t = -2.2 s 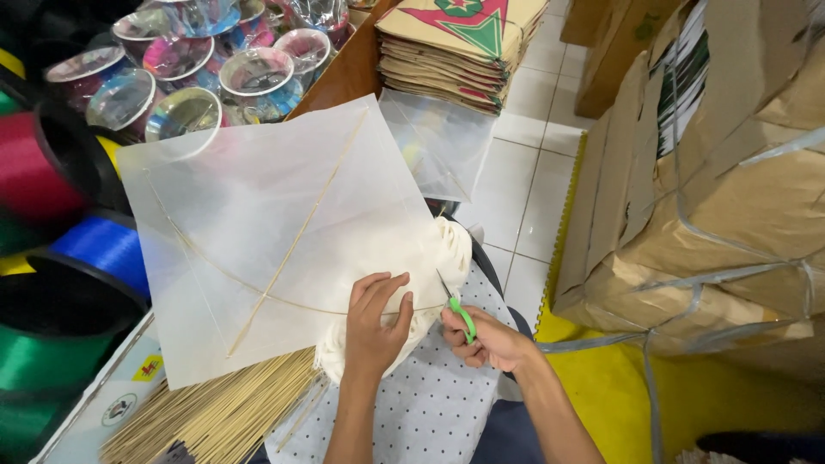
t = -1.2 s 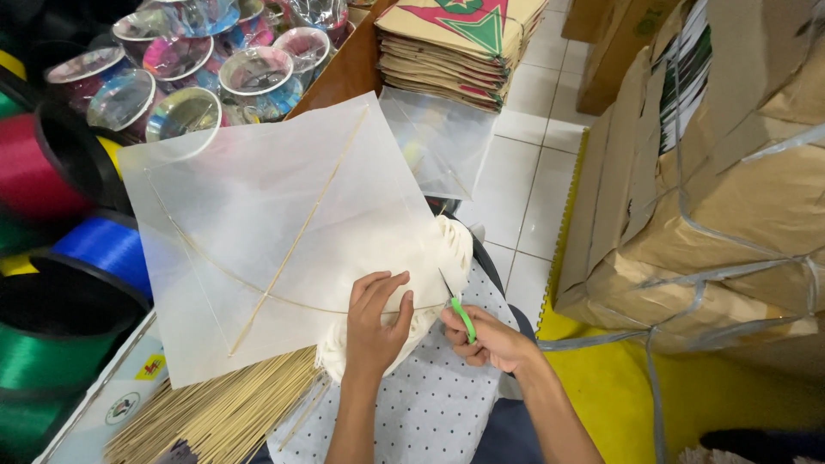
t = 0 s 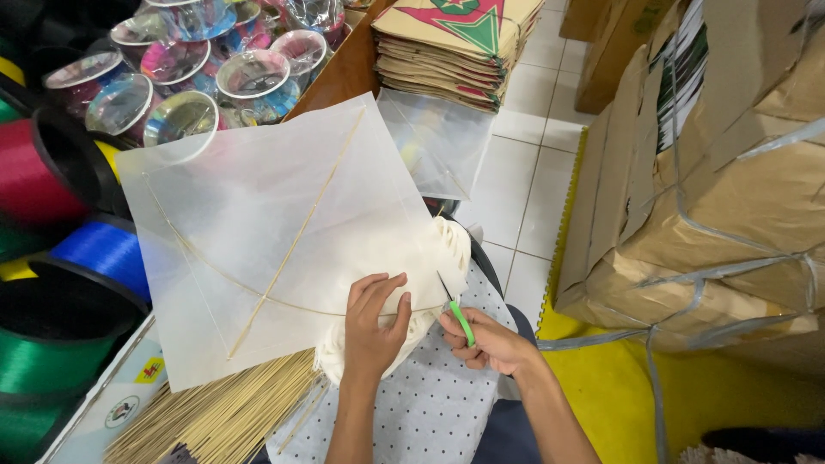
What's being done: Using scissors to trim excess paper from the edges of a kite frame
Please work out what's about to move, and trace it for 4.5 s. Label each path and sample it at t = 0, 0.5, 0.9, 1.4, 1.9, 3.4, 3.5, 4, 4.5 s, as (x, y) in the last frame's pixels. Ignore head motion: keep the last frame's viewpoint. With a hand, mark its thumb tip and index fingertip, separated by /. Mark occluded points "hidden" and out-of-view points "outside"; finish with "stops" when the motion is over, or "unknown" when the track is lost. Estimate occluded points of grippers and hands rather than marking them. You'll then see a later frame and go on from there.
green-handled scissors: (456, 309) (456, 307) (454, 307) (455, 307) (455, 310) (452, 303) (454, 305) (457, 304) (467, 329)
left hand: (407, 293)/(407, 276) (407, 292)/(407, 275) (407, 293)/(407, 277) (406, 293)/(408, 277) (406, 294)/(406, 277) (406, 295)/(408, 277) (413, 302)/(410, 280) (415, 313)/(421, 298) (414, 313)/(419, 306)
right hand: (434, 312)/(465, 332) (436, 309)/(464, 330) (433, 310)/(463, 329) (433, 312)/(464, 330) (432, 314)/(465, 333) (431, 306)/(462, 326) (432, 306)/(461, 325) (438, 307)/(463, 325) (451, 334)/(465, 350)

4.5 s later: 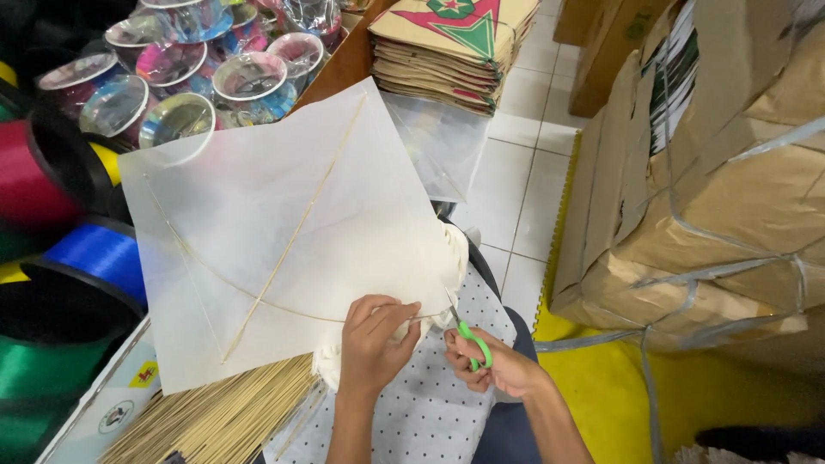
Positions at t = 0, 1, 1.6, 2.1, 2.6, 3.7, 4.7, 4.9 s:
green-handled scissors: (465, 331) (459, 319) (458, 309) stops
left hand: (413, 315)/(418, 308) (412, 316)/(415, 311) (413, 320)/(418, 311) (413, 291)/(414, 275) (398, 239)/(398, 223) (360, 239)/(357, 230) (348, 241)/(344, 232) (348, 241)/(343, 231)
right hand: (450, 336)/(463, 352) (453, 331)/(456, 340) (448, 317)/(441, 332) (440, 307)/(452, 325) (440, 307)/(461, 323) (429, 311)/(464, 328) (437, 307)/(465, 330) (438, 304)/(465, 329)

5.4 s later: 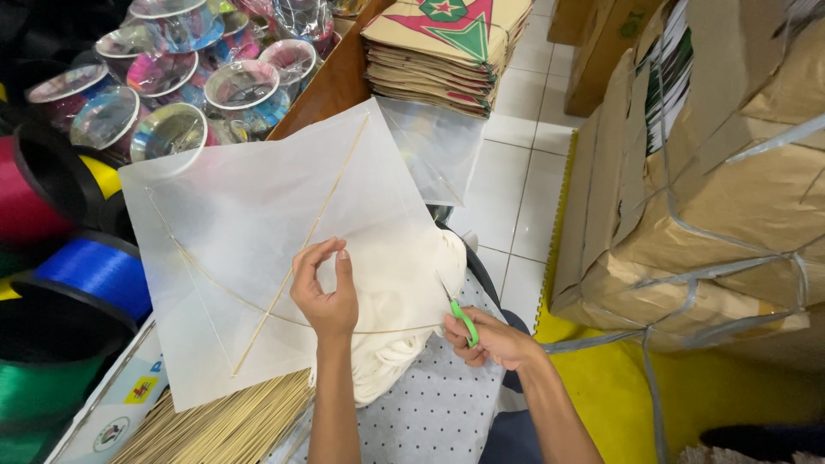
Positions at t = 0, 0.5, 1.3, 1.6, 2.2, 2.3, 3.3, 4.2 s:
left hand: (342, 250)/(337, 240) (342, 250)/(336, 241) (342, 250)/(335, 241) (340, 251)/(334, 242) (339, 251)/(333, 242) (339, 251)/(332, 243) (335, 251)/(330, 242) (328, 253)/(320, 243)
right hand: (435, 312)/(467, 335) (436, 317)/(468, 336) (431, 324)/(470, 337) (432, 321)/(470, 336) (431, 313)/(459, 324) (431, 312)/(457, 322) (431, 309)/(454, 322) (429, 310)/(461, 325)

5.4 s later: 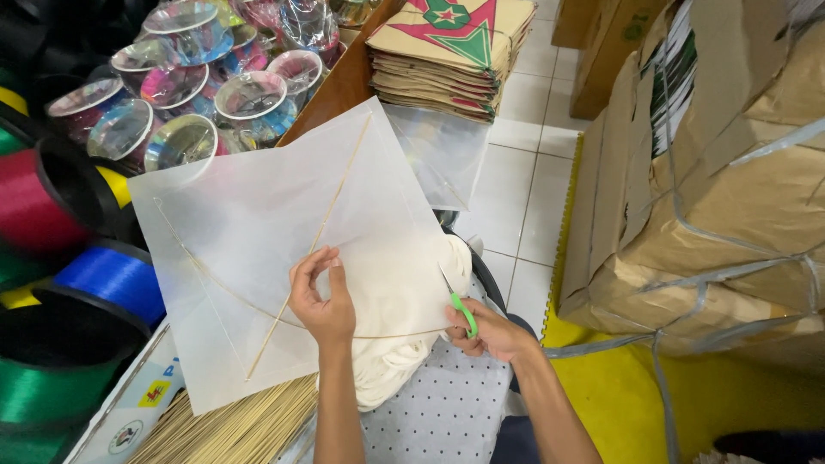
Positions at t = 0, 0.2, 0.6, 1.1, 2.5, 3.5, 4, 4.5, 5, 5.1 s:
left hand: (337, 259)/(328, 248) (337, 260)/(329, 249) (337, 259)/(329, 249) (336, 259)/(328, 249) (336, 259)/(331, 250) (335, 259)/(330, 250) (335, 258)/(329, 250) (339, 258)/(334, 248) (385, 156)/(378, 132) (389, 130)/(379, 110)
right hand: (439, 309)/(462, 323) (440, 308)/(464, 325) (439, 312)/(468, 324) (436, 316)/(471, 329) (436, 306)/(462, 324) (431, 298)/(452, 315) (432, 300)/(454, 318) (432, 314)/(452, 324) (428, 319)/(449, 322) (427, 318)/(444, 320)

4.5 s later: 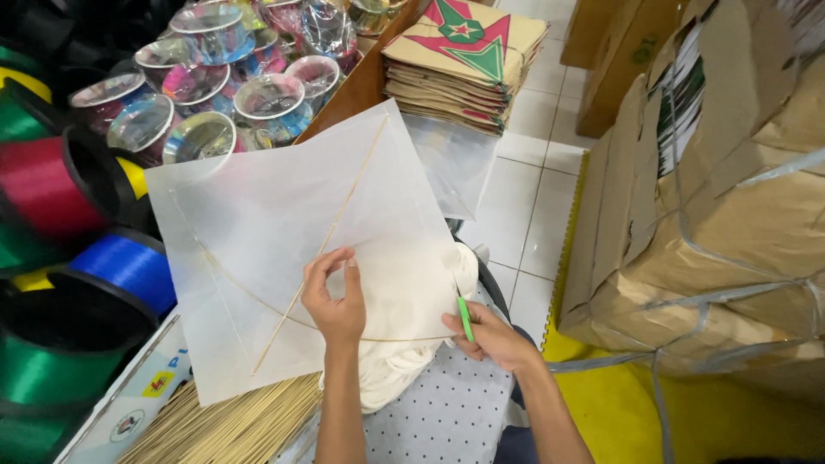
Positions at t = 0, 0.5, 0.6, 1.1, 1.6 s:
white paper kite with bamboo frame: (311, 251) (300, 259) (295, 259) (296, 259) (301, 251)
left hand: (351, 258)/(347, 249) (400, 161)/(394, 137) (405, 137)/(395, 117) (401, 127)/(383, 121) (396, 113)/(393, 123)

